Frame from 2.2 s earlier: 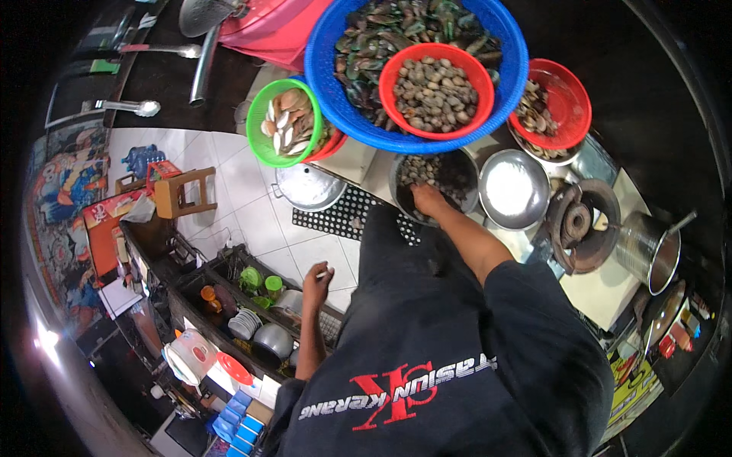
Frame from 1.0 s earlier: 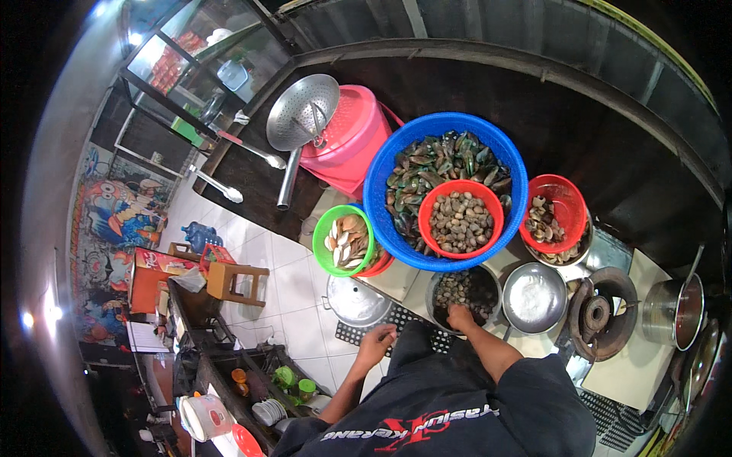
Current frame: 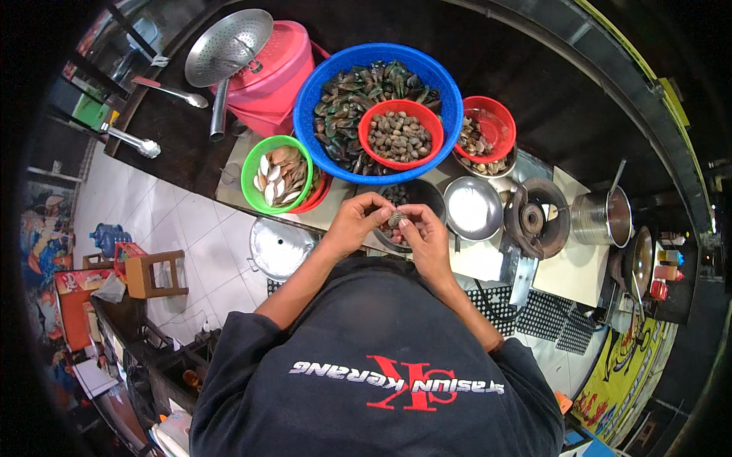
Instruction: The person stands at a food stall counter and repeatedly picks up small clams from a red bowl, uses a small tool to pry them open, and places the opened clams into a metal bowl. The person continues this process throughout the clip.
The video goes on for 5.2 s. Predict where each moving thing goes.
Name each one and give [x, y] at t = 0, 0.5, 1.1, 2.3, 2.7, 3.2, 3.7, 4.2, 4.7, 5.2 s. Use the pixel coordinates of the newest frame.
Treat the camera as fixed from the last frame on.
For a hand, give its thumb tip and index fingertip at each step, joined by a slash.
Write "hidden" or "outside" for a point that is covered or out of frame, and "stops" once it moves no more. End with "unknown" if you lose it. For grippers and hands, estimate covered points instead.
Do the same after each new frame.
small brown clam: [395, 219] [385, 222] [362, 214] [393, 190] [402, 179] [407, 182] [397, 122] hidden hidden hidden
left hand: [389, 211]/[391, 210] [379, 227]/[383, 215] [353, 217]/[358, 203] [382, 193]/[387, 180] [392, 181]/[399, 166] [396, 183]/[404, 170] [390, 126]/[390, 116] [350, 201]/[354, 189] [323, 248]/[326, 239] [319, 240]/[322, 230]
right hand: [401, 221]/[398, 212] [392, 223]/[389, 216] [368, 218]/[370, 211] [396, 191]/[400, 185] [406, 180]/[408, 172] [412, 184]/[413, 177] [444, 185]/[448, 172] [414, 228]/[414, 224] [380, 229]/[381, 231] [388, 230]/[388, 231]

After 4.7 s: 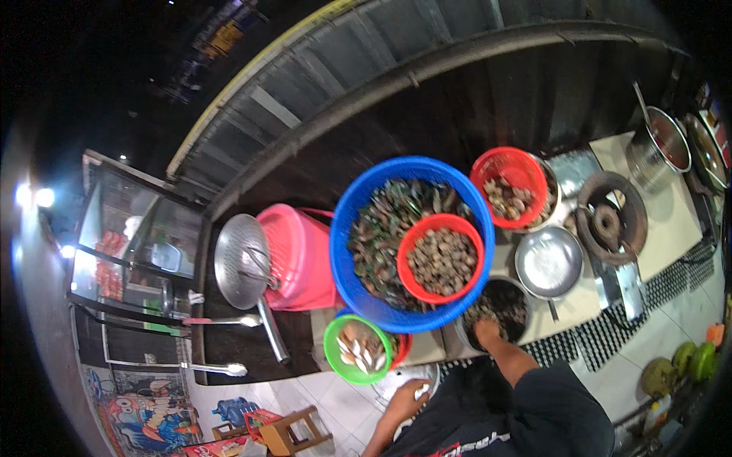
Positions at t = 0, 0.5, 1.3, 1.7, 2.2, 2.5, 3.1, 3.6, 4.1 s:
small brown clam: hidden hidden [473, 351] [477, 354] [487, 354] [497, 349] [490, 334] stops
left hand: [430, 393]/[430, 382] [423, 388]/[422, 377] [463, 354]/[467, 339] [471, 360]/[469, 348] [482, 362]/[479, 354] [491, 357]/[489, 348] [484, 345]/[484, 338] [484, 339]/[481, 331] [485, 339]/[484, 330]
right hand: [480, 326]/[481, 326] [486, 325]/[487, 326] [481, 354]/[481, 351] [486, 356]/[481, 348] [497, 356]/[489, 349] [505, 350]/[499, 344] [498, 338]/[492, 332] [496, 329]/[492, 327] [498, 330]/[493, 327]

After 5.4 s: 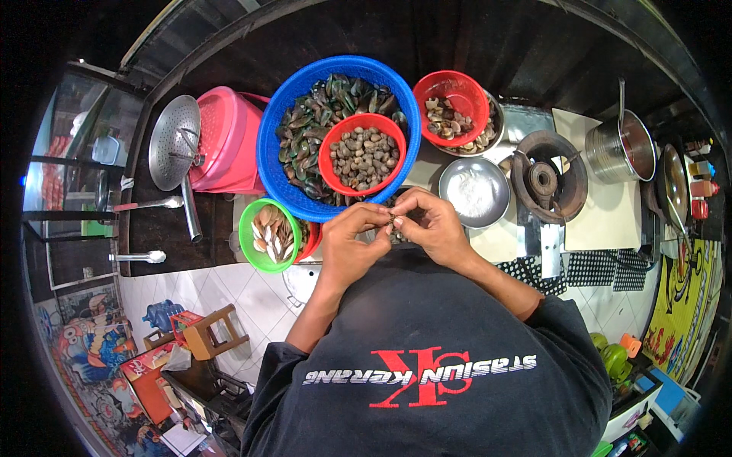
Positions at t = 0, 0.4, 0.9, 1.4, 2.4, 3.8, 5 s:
left hand: [384, 227]/[386, 216] [395, 224]/[386, 212] [386, 216]/[381, 205] [367, 208]/[354, 186] [332, 306]/[329, 297] [383, 252]/[380, 240] [390, 248]/[387, 238]
right hand: [396, 219]/[395, 215] [397, 214]/[393, 211] [393, 208]/[389, 202] [420, 223]/[419, 215] [405, 229]/[407, 227] [393, 247]/[390, 238] [404, 236]/[397, 232]

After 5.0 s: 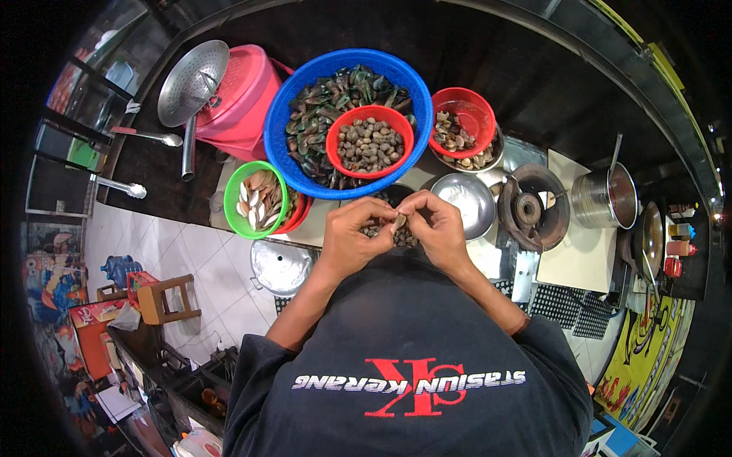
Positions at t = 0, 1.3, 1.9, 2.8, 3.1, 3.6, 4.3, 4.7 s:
small brown clam: [400, 221] [402, 208] [396, 211] [391, 217] [389, 218] [389, 215] [388, 209] [387, 208]
left hand: [389, 224]/[390, 213] [389, 214]/[393, 200] [389, 216]/[388, 204] [384, 222]/[384, 210] [385, 220]/[385, 210] [386, 218]/[384, 208] [386, 213]/[384, 202] [382, 211]/[382, 200]
right hand: [405, 215]/[400, 209] [408, 204]/[400, 199] [401, 207]/[395, 205] [398, 213]/[390, 208] [396, 213]/[391, 207] [396, 212]/[393, 204] [394, 208]/[393, 198] [396, 205]/[391, 197]

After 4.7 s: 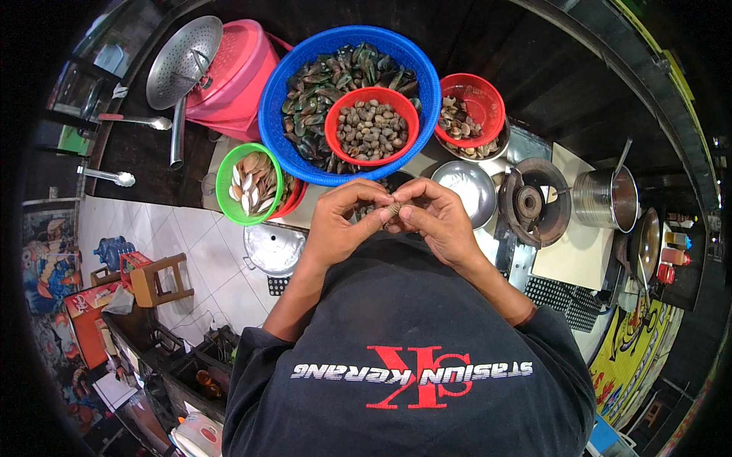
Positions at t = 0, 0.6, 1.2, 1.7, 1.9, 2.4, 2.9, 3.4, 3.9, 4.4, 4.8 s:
right hand: [403, 208]/[398, 198] [400, 208]/[393, 199] [395, 212]/[398, 204] [395, 209]/[397, 200] [395, 210]/[395, 200] [394, 213]/[394, 203] [399, 214]/[397, 206] [392, 215]/[388, 201] [394, 219]/[393, 206] stops

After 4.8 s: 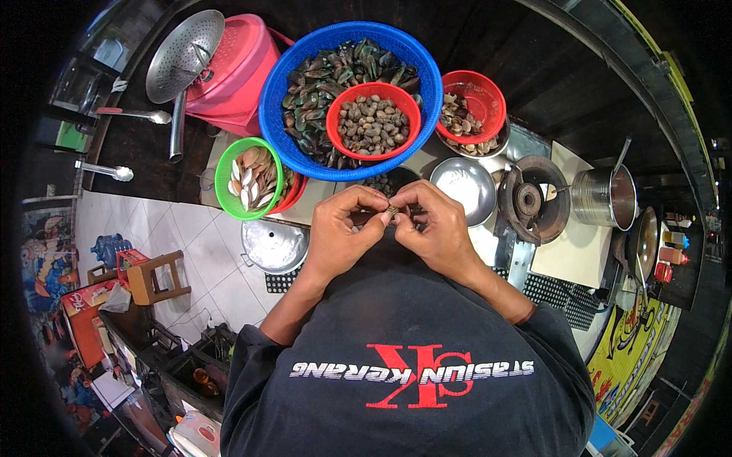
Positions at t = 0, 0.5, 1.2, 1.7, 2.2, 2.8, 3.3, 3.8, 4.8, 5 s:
small brown clam: [391, 213] [390, 212] [390, 211] [390, 212] [390, 213] [367, 148] hidden hidden hidden hidden
left hand: [385, 215]/[383, 205] [384, 213]/[382, 204] [382, 213]/[383, 205] [383, 215]/[385, 206] [383, 216]/[385, 206] [355, 149]/[360, 145] [372, 188]/[369, 173] [311, 244]/[308, 233] [310, 214]/[311, 204] [339, 200]/[342, 191]
right hand: [398, 217]/[398, 202] [397, 217]/[398, 202] [399, 216]/[397, 201] [397, 217]/[398, 204] [399, 215]/[399, 203] [421, 194]/[415, 179] [419, 197]/[412, 193] [397, 217]/[396, 206] [396, 216]/[399, 212] [385, 203]/[386, 194]

